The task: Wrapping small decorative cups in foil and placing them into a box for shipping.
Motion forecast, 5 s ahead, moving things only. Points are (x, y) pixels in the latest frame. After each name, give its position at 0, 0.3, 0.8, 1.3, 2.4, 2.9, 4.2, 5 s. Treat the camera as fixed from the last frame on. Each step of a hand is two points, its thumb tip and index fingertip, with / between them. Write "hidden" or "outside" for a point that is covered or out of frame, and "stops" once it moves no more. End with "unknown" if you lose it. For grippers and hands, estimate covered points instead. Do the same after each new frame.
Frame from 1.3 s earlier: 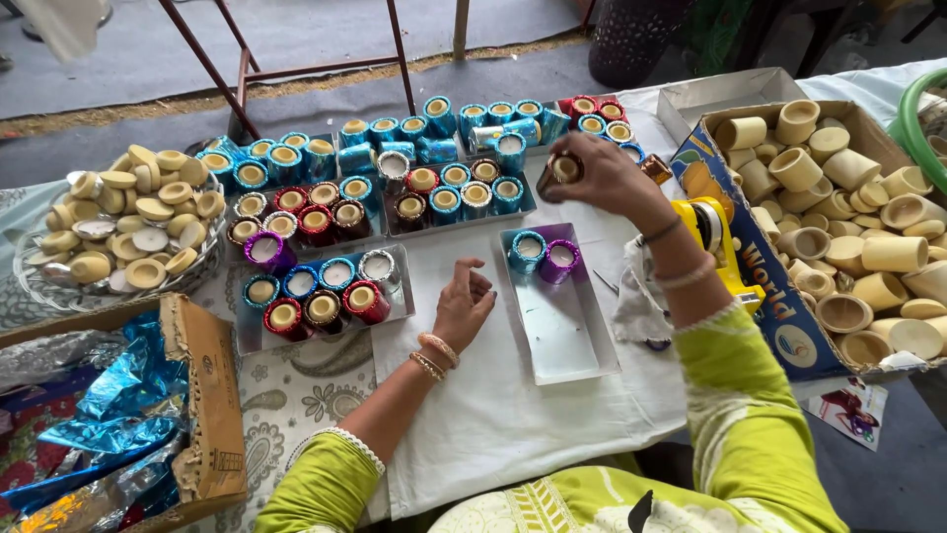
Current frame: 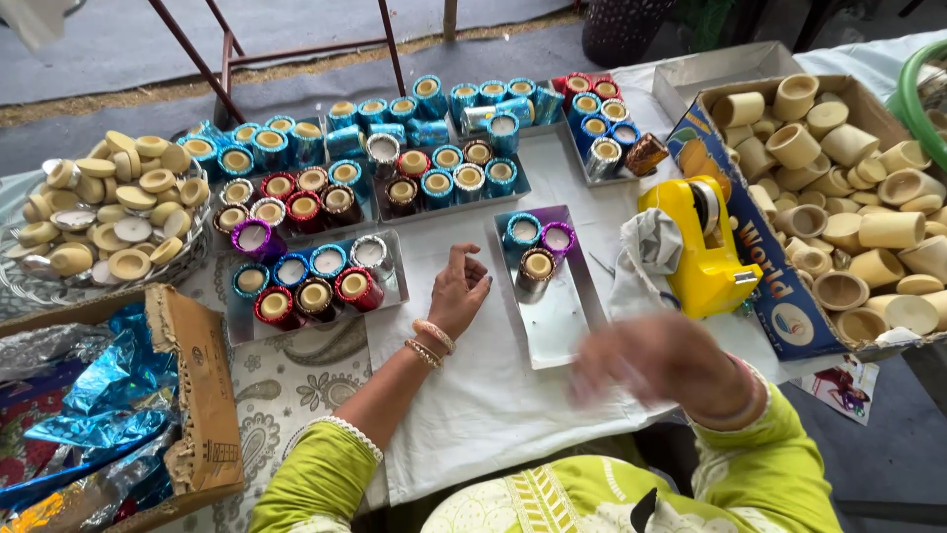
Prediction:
right hand: (645, 392)/(639, 401) outside (745, 528)/(722, 516) (507, 294)/(528, 247) (486, 290)/(492, 265) (474, 314)/(480, 291) (490, 295)/(491, 270) (482, 298)/(474, 279)

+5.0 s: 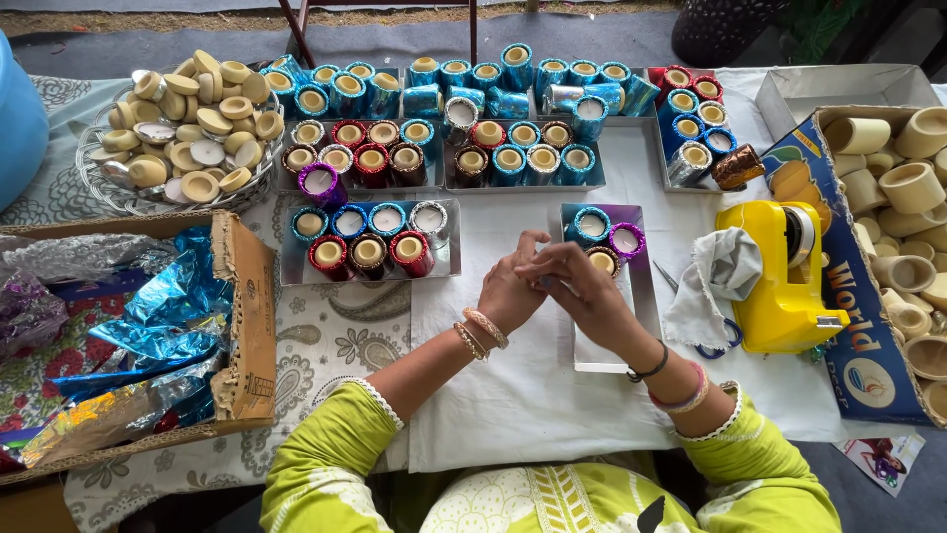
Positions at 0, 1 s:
left hand: (550, 278)/(544, 239) (550, 274)/(547, 220)
right hand: (544, 284)/(540, 263) (538, 298)/(524, 278)

